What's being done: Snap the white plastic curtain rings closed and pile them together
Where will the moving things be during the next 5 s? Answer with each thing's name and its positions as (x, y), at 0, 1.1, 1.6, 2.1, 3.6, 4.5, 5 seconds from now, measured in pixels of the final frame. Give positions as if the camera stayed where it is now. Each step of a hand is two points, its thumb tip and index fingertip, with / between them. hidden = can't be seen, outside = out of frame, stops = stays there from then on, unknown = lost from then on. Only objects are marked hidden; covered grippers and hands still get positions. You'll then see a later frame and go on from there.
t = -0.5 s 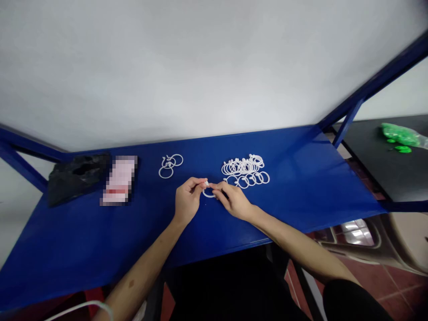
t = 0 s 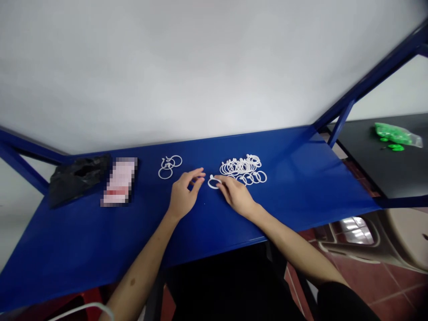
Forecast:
white plastic curtain ring: (214, 183) (229, 182) (229, 182) (229, 182) hidden hidden hidden
white plastic curtain ring: (165, 173) (200, 181) (214, 187) (214, 190) hidden hidden hidden
white plastic curtain ring: (175, 161) (175, 161) (175, 161) (175, 161) (212, 179) hidden hidden
white plastic curtain ring: (168, 164) (168, 164) (168, 164) (168, 164) (168, 164) (168, 164) (174, 171)
left hand: (201, 178)/(202, 170) (192, 177)/(191, 180) (209, 184)/(208, 185) (210, 186)/(212, 189) (206, 180)/(205, 176) (187, 172)/(182, 165) (178, 175)/(178, 174)
right hand: (219, 186)/(214, 179) (219, 188)/(217, 177) (219, 188)/(215, 187) (220, 192)/(213, 193) (216, 178)/(213, 172) (239, 171)/(234, 169) (245, 176)/(243, 170)

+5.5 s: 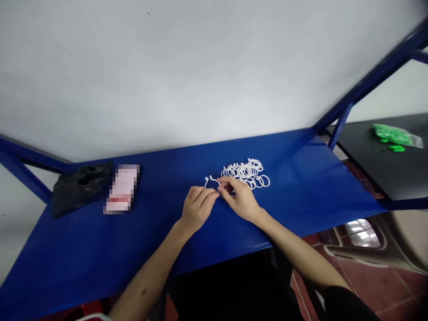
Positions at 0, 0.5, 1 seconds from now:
white plastic curtain ring: (213, 185) (213, 191) (220, 196)
left hand: (215, 196)/(221, 196) (209, 187)/(210, 187) (216, 194)/(218, 194)
right hand: (220, 188)/(217, 181) (220, 190)/(215, 189) (227, 197)/(221, 197)

